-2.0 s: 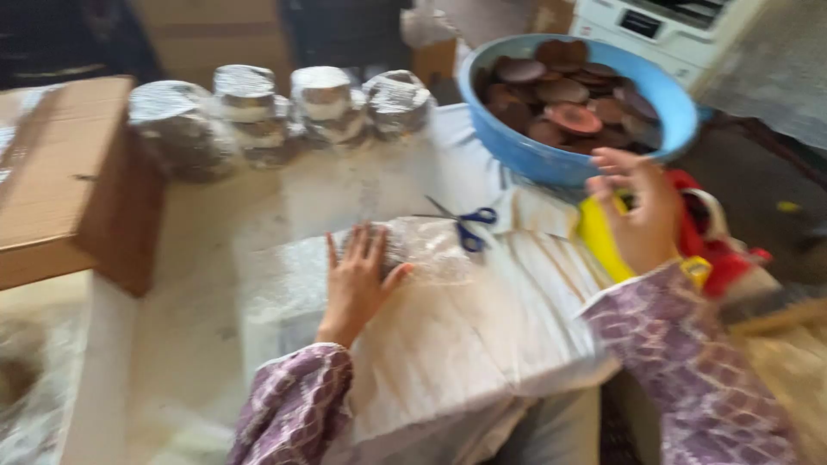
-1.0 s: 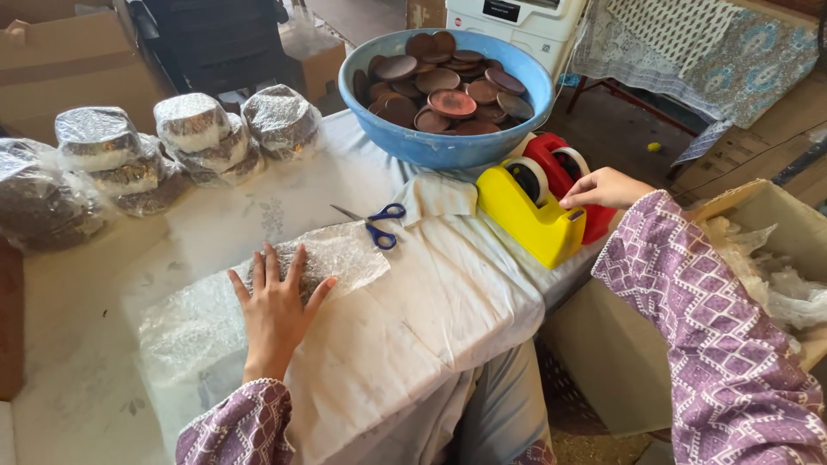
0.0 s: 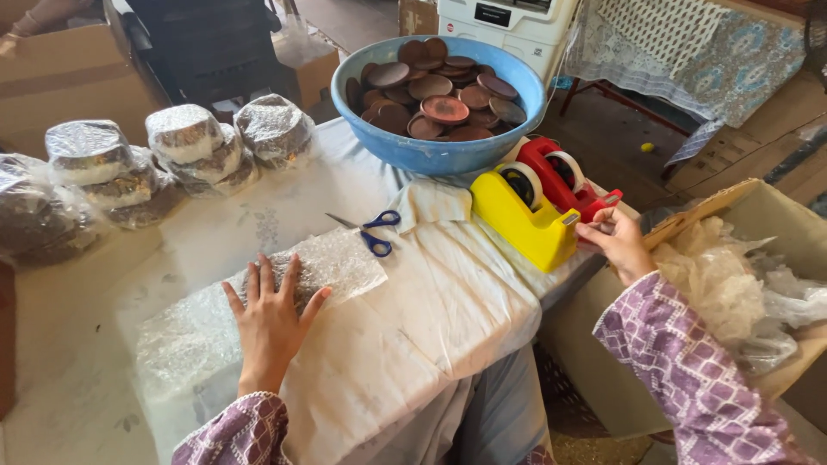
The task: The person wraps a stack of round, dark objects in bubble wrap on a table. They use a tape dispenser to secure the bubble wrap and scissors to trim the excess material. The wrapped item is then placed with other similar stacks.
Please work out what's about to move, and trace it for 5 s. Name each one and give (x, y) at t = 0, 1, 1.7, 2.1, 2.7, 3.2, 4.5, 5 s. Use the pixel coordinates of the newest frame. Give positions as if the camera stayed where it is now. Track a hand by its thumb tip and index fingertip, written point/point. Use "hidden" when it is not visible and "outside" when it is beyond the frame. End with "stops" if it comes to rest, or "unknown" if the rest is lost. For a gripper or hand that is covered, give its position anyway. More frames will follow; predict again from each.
strip of clear tape: (575, 223) (580, 222) (579, 228) (580, 231) (450, 248) (248, 242) (244, 241) (245, 249)
left hand: (327, 292)/(293, 255) (327, 293)/(291, 255) (329, 293)/(293, 256) (329, 292)/(293, 255) (300, 283)/(243, 252) (316, 286)/(230, 261) (320, 286)/(235, 259) (319, 286)/(237, 258)
right hand: (580, 227)/(591, 223) (583, 225)/(597, 226) (581, 229)/(599, 229) (577, 235)/(595, 233) (450, 264)/(457, 254) (256, 252)/(254, 246) (263, 251)/(246, 239) (277, 264)/(250, 248)

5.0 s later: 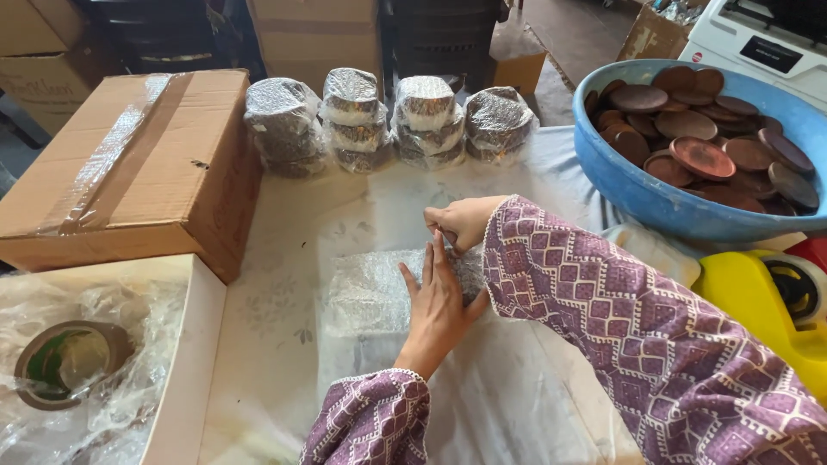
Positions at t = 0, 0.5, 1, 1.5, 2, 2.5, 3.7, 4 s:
strip of clear tape: (435, 230) (447, 249) hidden hidden hidden hidden hidden hidden
right hand: (457, 255)/(439, 231) (459, 253)/(444, 213) (472, 275)/(458, 256) (480, 261)/(456, 253) (483, 259)/(463, 241) (482, 260)/(462, 230) (480, 268)/(460, 242) (464, 268)/(451, 244)

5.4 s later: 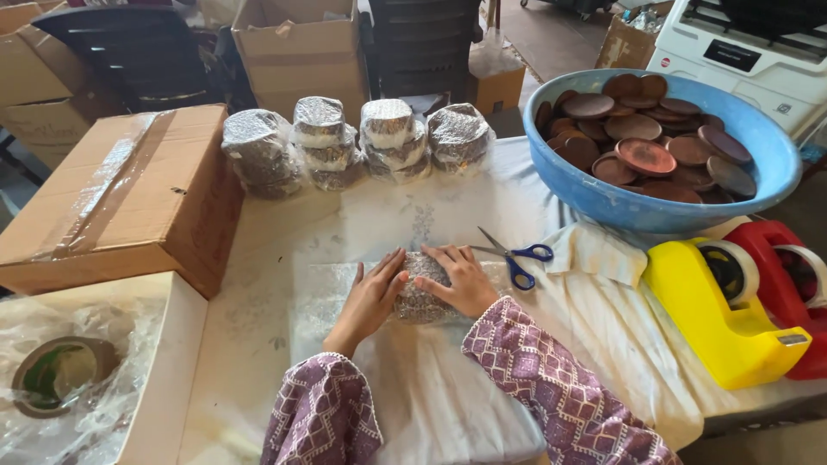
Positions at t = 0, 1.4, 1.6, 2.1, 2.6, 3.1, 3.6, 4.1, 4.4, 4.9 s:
strip of clear tape: hidden hidden (754, 289) (754, 286) (781, 320) (779, 345) (692, 338) (402, 259) stops
left hand: (404, 275)/(403, 250) (391, 262)/(397, 248) (391, 263)/(397, 249) (390, 264)/(396, 250) (392, 266)/(396, 251) (394, 266)/(396, 249) (385, 263)/(387, 254) (397, 270)/(390, 251) (399, 266)/(396, 263) (391, 253)/(387, 262)
right hand: (417, 283)/(426, 245) (764, 300)/(762, 301) (777, 292)/(775, 292) (775, 292)/(766, 294) (803, 342)/(794, 324) (793, 367)/(781, 357) (693, 344)/(701, 335) (413, 267)/(418, 257) (412, 257)/(414, 249) (403, 282)/(412, 239)

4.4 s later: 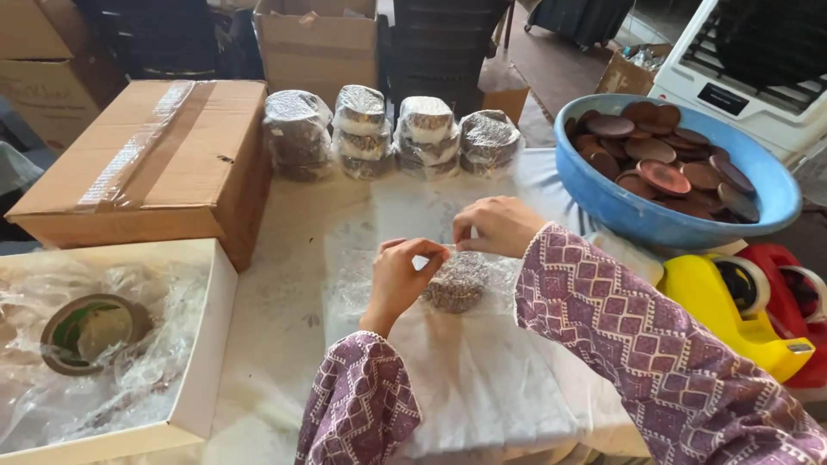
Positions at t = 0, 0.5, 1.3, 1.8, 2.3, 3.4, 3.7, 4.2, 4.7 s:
strip of clear tape: (450, 247) (445, 251) (441, 228) (437, 248) (437, 253) (441, 259) hidden hidden hidden
left hand: (448, 255)/(443, 253) (442, 242)/(434, 251) (442, 250)/(434, 225) (435, 258)/(421, 236) (436, 258)/(420, 235) (435, 260)/(420, 238) (435, 258)/(420, 237) (432, 255)/(420, 238) (461, 279)/(453, 248)
right hand: (461, 248)/(462, 241) (451, 271)/(457, 231) (458, 220)/(464, 223) (446, 243)/(452, 244) (443, 255)/(453, 246) (447, 271)/(441, 252) (445, 270)/(445, 247) (481, 231)/(470, 239) (491, 279)/(476, 253)

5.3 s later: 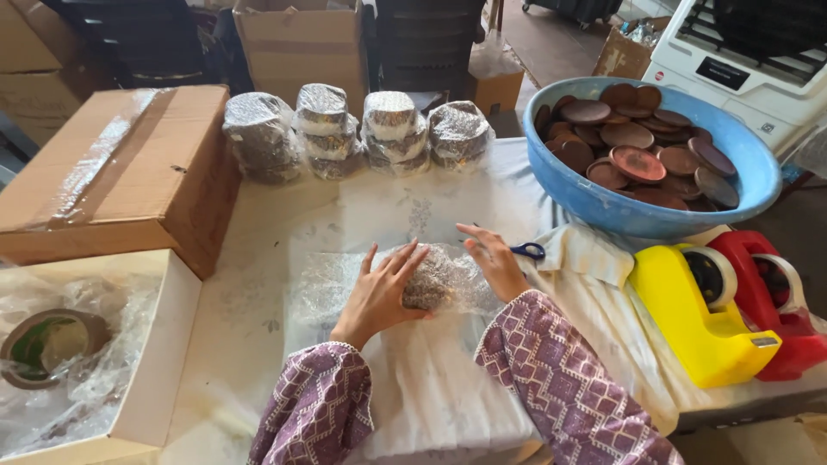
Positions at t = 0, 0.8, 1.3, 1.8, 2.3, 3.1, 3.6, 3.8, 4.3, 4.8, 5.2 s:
bubble-wrapped stack of dark discs: (426, 278) (410, 262) (413, 256) (413, 257) (414, 253) (415, 255) (414, 254) (416, 257) (417, 258) (416, 255) (415, 252)
left hand: (432, 319)/(427, 250) (422, 276)/(402, 234) (452, 315)/(439, 256) (450, 325)/(437, 256) (435, 310)/(432, 297) (440, 308)/(430, 280) (387, 303)/(396, 296) (394, 286)/(382, 277) (409, 300)/(378, 276) (414, 304)/(396, 281) (432, 299)/(410, 284)
right hand: (467, 240)/(460, 225) (459, 275)/(468, 261) (465, 296)/(465, 268) (462, 285)/(464, 271) (452, 305)/(442, 285) (447, 294)/(448, 286) (450, 299)/(442, 292) (455, 284)/(471, 298) (447, 291)/(464, 263) (451, 295)/(450, 264) (442, 298)/(442, 274)

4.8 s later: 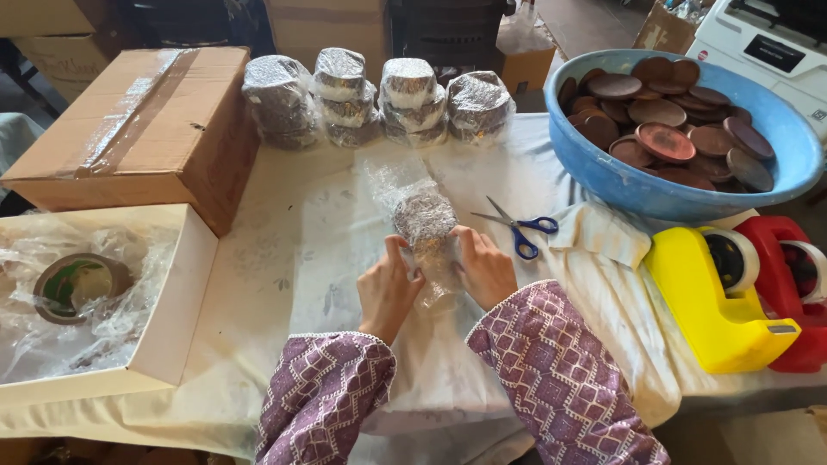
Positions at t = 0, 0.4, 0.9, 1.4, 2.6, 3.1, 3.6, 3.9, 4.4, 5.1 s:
left hand: (419, 270)/(402, 246) (436, 266)/(415, 250) (440, 282)/(433, 264) (433, 276)/(430, 258) (409, 284)/(414, 275) (425, 271)/(421, 260) (432, 273)/(430, 262) (439, 277)/(433, 263) (447, 278)/(442, 274) (440, 279)/(438, 272)
right hand: (457, 264)/(457, 233) (446, 266)/(448, 241) (456, 271)/(451, 248) (452, 264)/(453, 251) (448, 288)/(434, 279) (451, 284)/(442, 267) (460, 287)/(448, 272) (459, 291)/(449, 278) (462, 289)/(454, 268) (456, 268)/(461, 249)

